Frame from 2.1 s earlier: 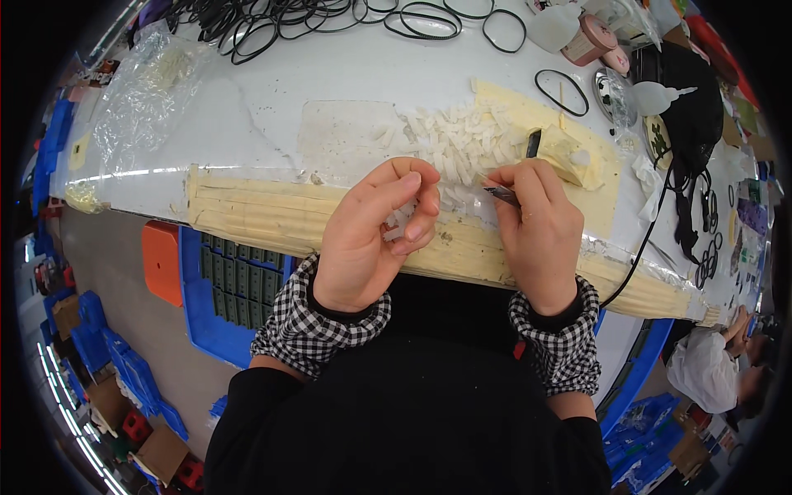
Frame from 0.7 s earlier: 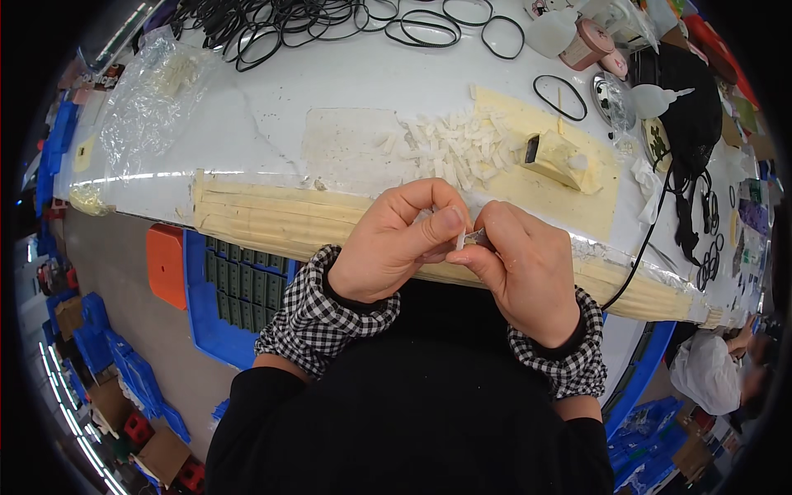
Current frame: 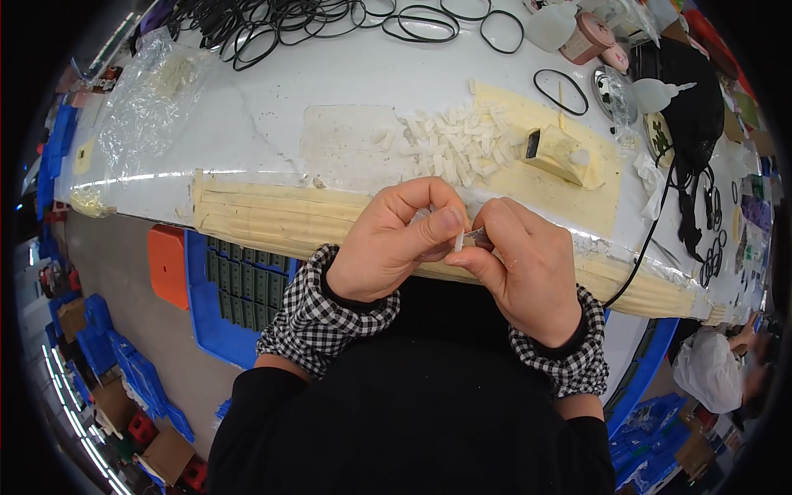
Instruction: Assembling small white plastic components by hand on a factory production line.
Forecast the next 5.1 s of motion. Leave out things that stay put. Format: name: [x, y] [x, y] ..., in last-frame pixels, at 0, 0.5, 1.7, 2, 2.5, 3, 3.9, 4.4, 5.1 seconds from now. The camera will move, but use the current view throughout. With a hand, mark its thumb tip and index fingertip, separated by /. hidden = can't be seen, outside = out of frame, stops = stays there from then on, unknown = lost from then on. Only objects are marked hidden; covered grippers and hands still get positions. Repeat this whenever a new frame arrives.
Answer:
small metal blade: [474, 236] [474, 234] [468, 243] [539, 217] [515, 214] [524, 249] [483, 241] [478, 245] [474, 244]
small white plastic piece: [459, 241] [456, 237] [453, 240] [412, 209] hidden hidden hidden hidden hidden
small white plastic piece: hidden hidden hidden hidden hidden [471, 223] [467, 242] [461, 241] [458, 241]
left hand: [454, 208]/[456, 229] [450, 207]/[457, 222] [445, 211]/[448, 226] [401, 179]/[411, 200] [419, 185]/[443, 188] [460, 193]/[469, 222] [462, 208]/[463, 237] [454, 211]/[458, 234] [451, 211]/[454, 230]
right hand: [445, 259]/[480, 237] [442, 259]/[477, 234] [449, 261]/[480, 239] [519, 217]/[529, 207] [506, 211]/[512, 203] [469, 260]/[501, 238] [455, 258]/[495, 245] [448, 264]/[489, 244] [447, 260]/[488, 244]

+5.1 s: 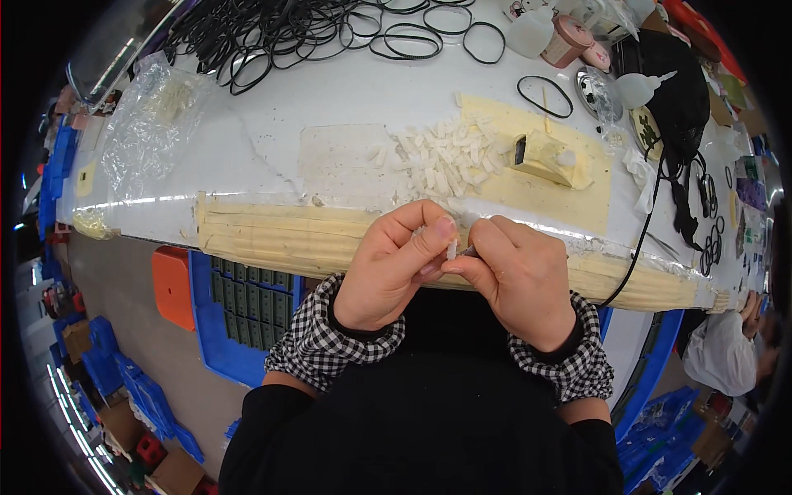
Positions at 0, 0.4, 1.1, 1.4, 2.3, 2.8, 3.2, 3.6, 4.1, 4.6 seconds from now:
small metal blade: [468, 251] [513, 215] [506, 223] [535, 239] [474, 242] [472, 248] stops
small white plastic piece: [452, 249] [437, 232] [425, 223] hidden hidden hidden hidden hidden hidden hidden
small white plastic piece: hidden hidden hidden [466, 211] [455, 248] stops
left hand: [442, 220]/[447, 239] [425, 206]/[424, 234] [412, 195]/[419, 219] [427, 194]/[451, 204] [446, 217]/[453, 239] [447, 218]/[452, 239] [447, 219]/[452, 238] [447, 220]/[452, 238] [450, 219]/[457, 235] [452, 222]/[459, 238]
right hand: [442, 269]/[482, 250] [473, 227]/[499, 217] [492, 220]/[489, 204] [492, 219]/[491, 207] [439, 271]/[477, 245] [439, 273]/[473, 247] [439, 271]/[474, 246] stops

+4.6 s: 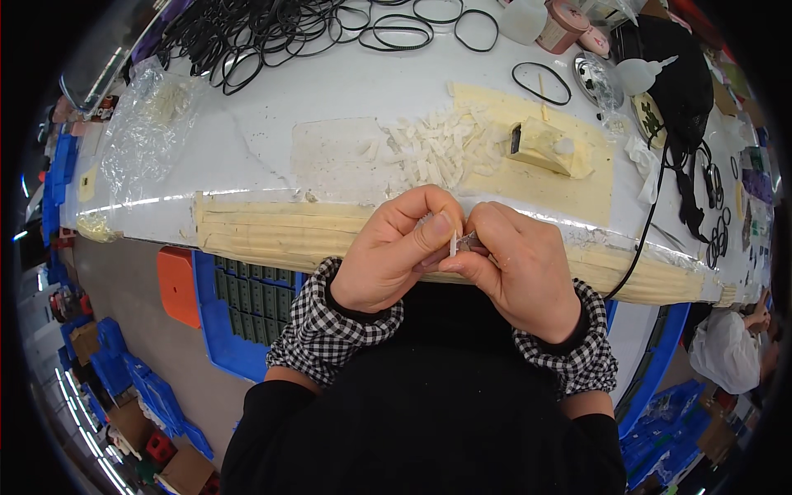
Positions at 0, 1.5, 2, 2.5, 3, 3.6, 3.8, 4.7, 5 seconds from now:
small metal blade: [469, 243] [522, 210] [477, 198] [476, 225] [467, 233] [466, 239] [468, 236] [497, 215] [465, 207]
handful of white plastic pieces: hidden [406, 206] hidden hidden hidden hidden hidden [375, 232] [375, 222]
small white plastic piece: hidden hidden hidden [445, 219] [449, 236] [449, 237] [448, 237] [398, 201] [387, 193]
left hand: [444, 215]/[453, 231] [426, 189]/[446, 186] [406, 182]/[421, 179] [432, 192]/[444, 218] [439, 208]/[443, 233] [439, 212]/[442, 230] [439, 211]/[442, 228] [386, 178]/[399, 189] [374, 176]/[403, 172]
right hand: [439, 267]/[472, 241] [498, 205]/[501, 192] [479, 206]/[478, 190] [443, 256]/[474, 222] [442, 252]/[476, 232] [443, 256]/[479, 236] [442, 254]/[483, 237] [481, 220]/[495, 209] [470, 214]/[472, 201]

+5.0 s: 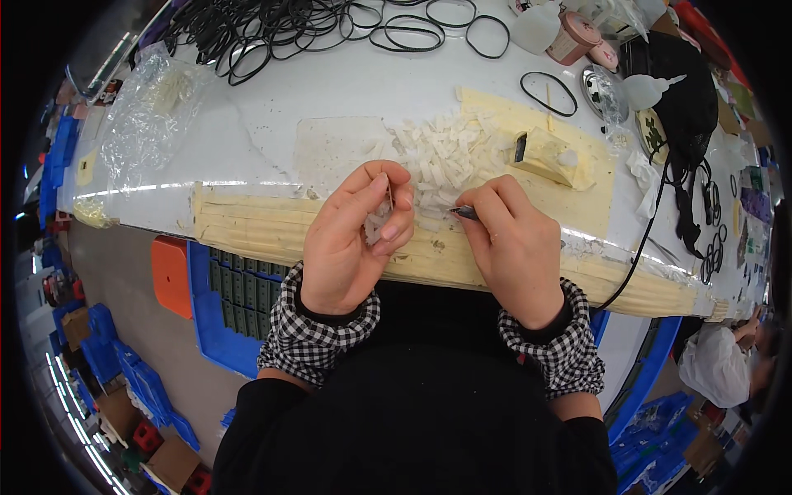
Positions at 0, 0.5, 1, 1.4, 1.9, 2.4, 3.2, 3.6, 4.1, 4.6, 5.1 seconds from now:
small metal blade: [465, 212] [520, 224] [508, 247] [483, 274] [486, 237] [475, 235] stops
handful of white plastic pieces: [376, 223] [413, 215] hidden hidden hidden hidden hidden hidden hidden hidden hidden
small white plastic piece: hidden [468, 211] [461, 206] [461, 215] [454, 238] stops
left hand: [378, 176]/[407, 174] [434, 200]/[460, 199] [439, 202]/[452, 205] [443, 207]/[455, 216] [438, 214]/[457, 223] [445, 219]/[459, 222] stops
right hand: [470, 219]/[473, 206] [479, 212]/[489, 204] [473, 222]/[480, 214] [470, 230]/[476, 216] [451, 258]/[487, 236] [448, 252]/[484, 237] stops

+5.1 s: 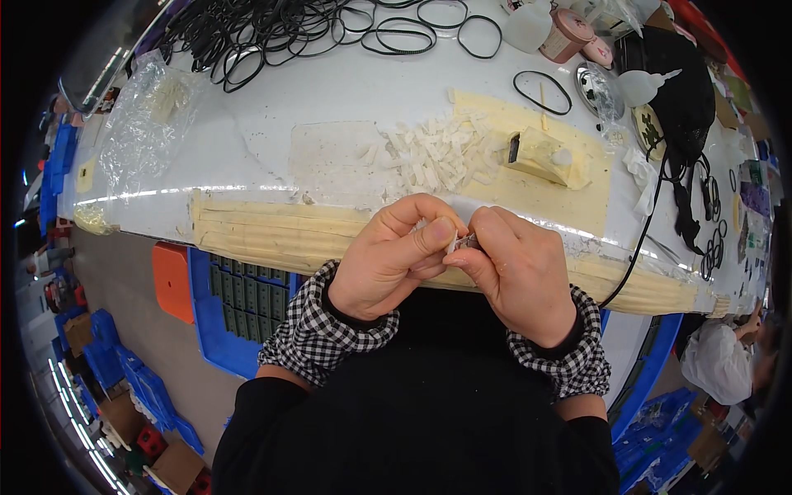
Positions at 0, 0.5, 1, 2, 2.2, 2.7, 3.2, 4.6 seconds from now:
small metal blade: [467, 241] [472, 237] [454, 200] [513, 250] [506, 257] [465, 238] [458, 241] [457, 206]
handful of white plastic pieces: hidden hidden [369, 222] [405, 221] hidden hidden hidden [365, 230]
small white plastic piece: [450, 245] [450, 245] [380, 192] hidden hidden hidden hidden hidden
small white plastic piece: hidden hidden hidden [456, 222] [451, 233] [442, 240] [440, 242] hidden
right hand: [442, 260]/[475, 241] [442, 262]/[478, 240] [467, 207]/[460, 186] [464, 231]/[469, 220] [456, 239]/[461, 234] [430, 263]/[470, 238] [432, 259]/[467, 237] [459, 211]/[454, 194]

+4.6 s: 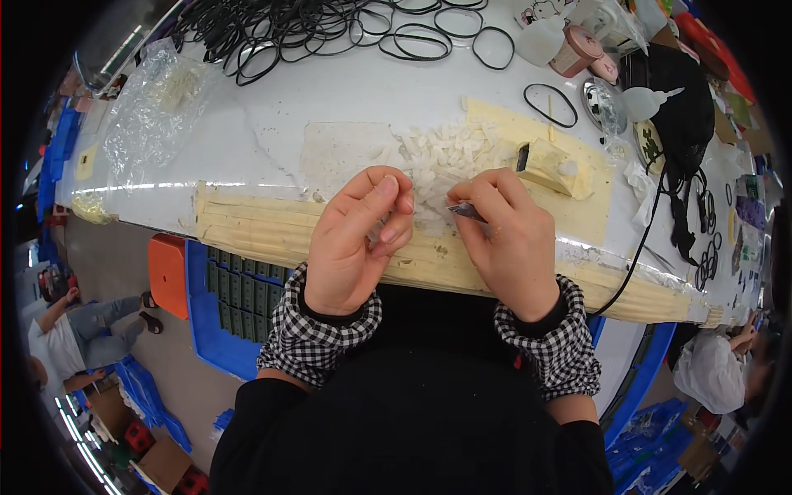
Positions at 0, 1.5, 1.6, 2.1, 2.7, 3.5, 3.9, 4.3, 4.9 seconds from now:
small metal blade: [465, 210] [482, 268] [492, 259] [465, 246] [462, 249] [460, 253] [515, 229] [488, 223] [498, 235]
small white plastic piece: hidden [451, 220] [456, 223] [448, 248] [445, 253] [444, 257] [429, 231] hidden hidden
left hand: [382, 181]/[408, 182] [434, 202]/[444, 213] [434, 203]/[445, 215] [442, 213]/[446, 235] [444, 223]/[441, 240] [441, 225]/[442, 244] [417, 199]/[425, 220] [396, 182]/[417, 192] [443, 215]/[452, 226]
right hand: [467, 216]/[463, 199] [478, 232]/[477, 231] [470, 228]/[478, 224] [433, 269]/[470, 246] [432, 275]/[461, 247] [430, 280]/[461, 249] [470, 245]/[498, 231] [481, 226]/[492, 219] [458, 258]/[472, 241]

